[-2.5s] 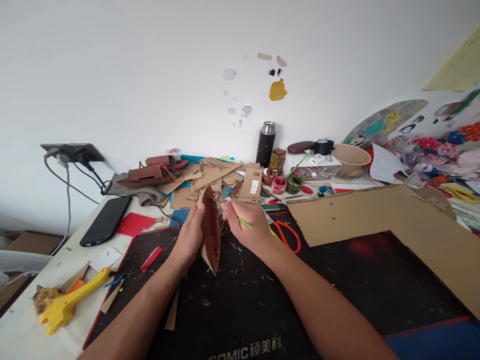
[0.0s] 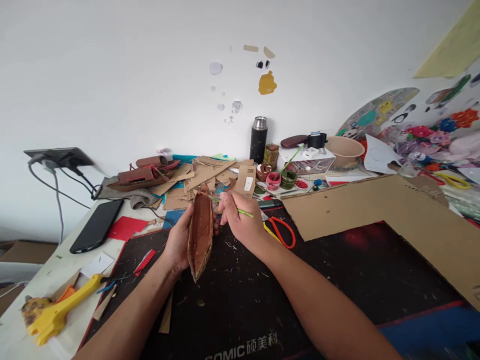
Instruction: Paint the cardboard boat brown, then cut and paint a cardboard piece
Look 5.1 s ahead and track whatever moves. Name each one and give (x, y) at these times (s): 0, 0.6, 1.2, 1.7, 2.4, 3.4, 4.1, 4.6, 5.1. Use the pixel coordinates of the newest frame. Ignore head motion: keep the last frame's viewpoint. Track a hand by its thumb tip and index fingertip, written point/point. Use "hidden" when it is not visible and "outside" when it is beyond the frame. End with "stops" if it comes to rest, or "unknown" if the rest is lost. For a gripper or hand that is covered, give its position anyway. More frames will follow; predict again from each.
brown cardboard boat hull: (201, 233) (196, 229) (192, 227) (196, 231) (190, 225) (189, 224) (192, 225) (192, 226) (186, 223)
green-handled paintbrush: (228, 205) (222, 207) (220, 210) (225, 203) (215, 215) (214, 216) (217, 210) (217, 209) (214, 219)
left hand: (195, 207)/(213, 207) (196, 204)/(208, 210) (191, 205)/(204, 210) (198, 205)/(209, 211) (189, 205)/(204, 203) (186, 202)/(199, 205) (191, 203)/(208, 208) (190, 203)/(204, 209) (185, 202)/(198, 201)
right hand: (222, 193)/(220, 212) (220, 192)/(218, 214) (222, 191)/(219, 215) (226, 186)/(221, 208) (215, 194)/(217, 220) (218, 191)/(218, 219) (220, 188)/(218, 213) (223, 186)/(219, 213) (215, 192)/(217, 222)

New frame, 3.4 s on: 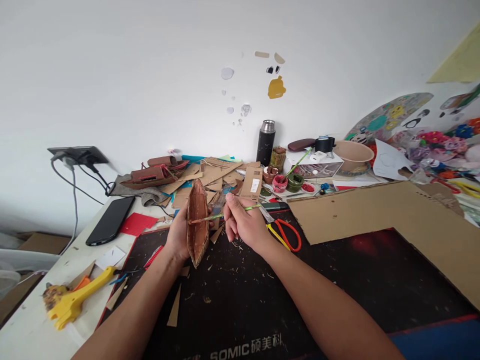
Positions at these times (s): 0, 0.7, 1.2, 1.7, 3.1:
left hand: (194, 201)/(207, 204) (200, 202)/(216, 208) (199, 203)/(212, 208) (194, 201)/(207, 201) (191, 200)/(202, 201)

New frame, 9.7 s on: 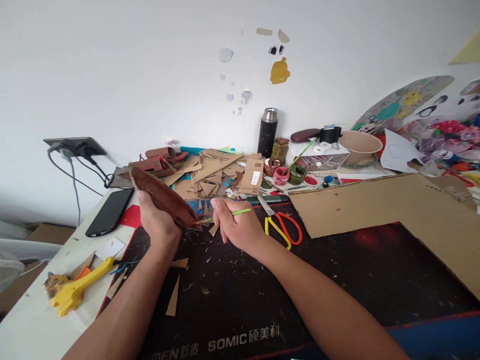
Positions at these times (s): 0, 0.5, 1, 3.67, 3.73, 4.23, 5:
brown cardboard boat hull: (164, 198) (164, 198) (168, 199) (170, 200) (171, 200) (184, 204) (201, 212)
green-handled paintbrush: (221, 217) (221, 217) (221, 217) (220, 218) (221, 218) (223, 218) (229, 206)
left hand: (140, 191)/(155, 187) (140, 192)/(155, 187) (145, 191)/(163, 187) (146, 191)/(163, 191) (148, 192)/(165, 193) (162, 193)/(179, 192) (188, 189)/(204, 195)
right hand: (212, 199)/(218, 225) (210, 200)/(216, 227) (211, 196)/(219, 225) (211, 200)/(217, 227) (211, 200)/(217, 227) (213, 200)/(217, 227) (225, 191)/(222, 213)

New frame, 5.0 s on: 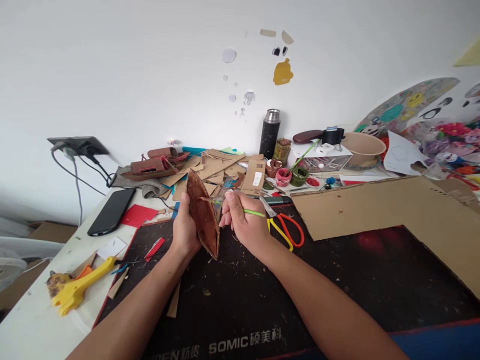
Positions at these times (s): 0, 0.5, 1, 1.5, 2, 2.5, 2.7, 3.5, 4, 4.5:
brown cardboard boat hull: (203, 213) (207, 216) (207, 216) (206, 217) (214, 224) (214, 223) (214, 223) (215, 223) (219, 228) (216, 229)
green-handled paintbrush: (232, 207) (233, 205) (231, 210) (231, 209) (241, 200) (235, 207) (236, 206) (239, 205) (243, 199) (243, 199)
left hand: (190, 189)/(206, 196) (193, 191)/(209, 196) (195, 192)/(211, 198) (194, 193)/(214, 194) (203, 198)/(220, 198) (205, 199)/(217, 197) (205, 199)/(215, 198) (205, 198)/(212, 198) (211, 201)/(219, 203) (211, 201)/(226, 204)
right hand: (228, 192)/(225, 214) (229, 190)/(225, 212) (224, 193)/(225, 217) (225, 191)/(227, 217) (237, 184)/(233, 208) (223, 200)/(230, 218) (225, 196)/(231, 215) (227, 193)/(232, 214) (236, 186)/(237, 208) (237, 185)/(237, 207)

